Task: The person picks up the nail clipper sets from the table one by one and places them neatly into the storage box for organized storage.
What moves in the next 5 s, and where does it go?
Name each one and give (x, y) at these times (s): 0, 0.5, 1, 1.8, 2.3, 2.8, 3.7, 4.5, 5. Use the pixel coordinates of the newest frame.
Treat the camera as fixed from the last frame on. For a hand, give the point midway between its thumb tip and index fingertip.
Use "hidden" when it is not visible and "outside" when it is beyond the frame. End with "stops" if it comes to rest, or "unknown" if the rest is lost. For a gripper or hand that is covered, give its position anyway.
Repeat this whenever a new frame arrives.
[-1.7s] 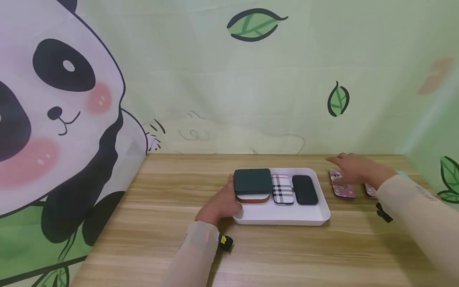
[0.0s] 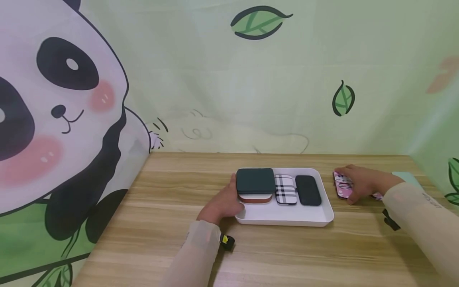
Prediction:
pink cartoon nail clipper case: (345, 185) (343, 178) (331, 175) (310, 183) stops
right hand: (328, 183) (326, 176) (315, 174) (296, 180) (295, 184) stops

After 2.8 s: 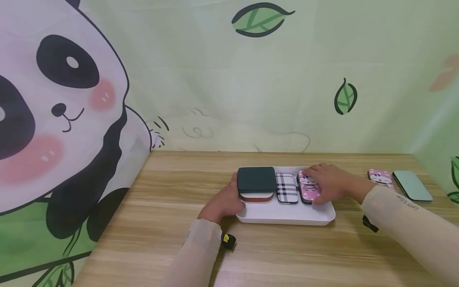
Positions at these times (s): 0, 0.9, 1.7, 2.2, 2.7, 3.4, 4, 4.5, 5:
right hand: (297, 184) (297, 184) (297, 184) (297, 183) (298, 184) (309, 178) (334, 177) (350, 182) (358, 183)

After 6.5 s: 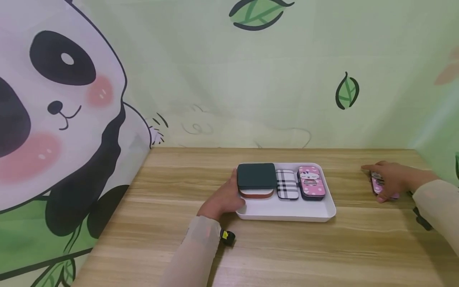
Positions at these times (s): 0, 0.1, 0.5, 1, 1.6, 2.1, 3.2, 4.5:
pink cartoon nail clipper case: (382, 183) (381, 184) (378, 183) (362, 176) (337, 175) (315, 178) (290, 183) (287, 185)
right hand: (357, 181) (356, 182) (351, 177) (335, 171) (311, 171) (293, 173) (273, 179) (270, 180)

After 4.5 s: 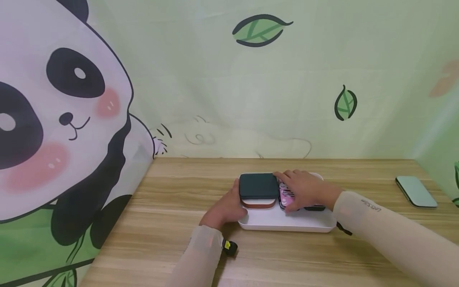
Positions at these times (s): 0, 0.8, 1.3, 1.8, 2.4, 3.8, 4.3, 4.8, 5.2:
mint green nail clipper case: (416, 191) (416, 191) (416, 191) (416, 191) (416, 191) hidden hidden (398, 186) (378, 182)
right hand: (272, 188) (277, 186) (288, 179) (306, 175) (331, 170) unknown

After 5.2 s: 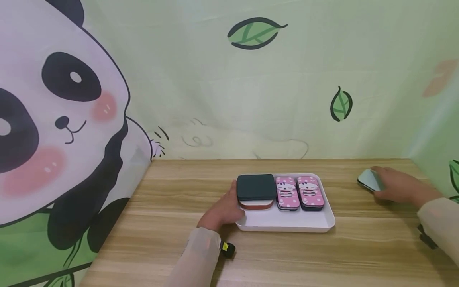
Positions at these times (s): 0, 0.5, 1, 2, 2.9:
mint green nail clipper case: (373, 182) (350, 177) (330, 175) (299, 188) (298, 189)
right hand: (359, 178) (336, 175) (317, 174) (287, 186) (286, 187)

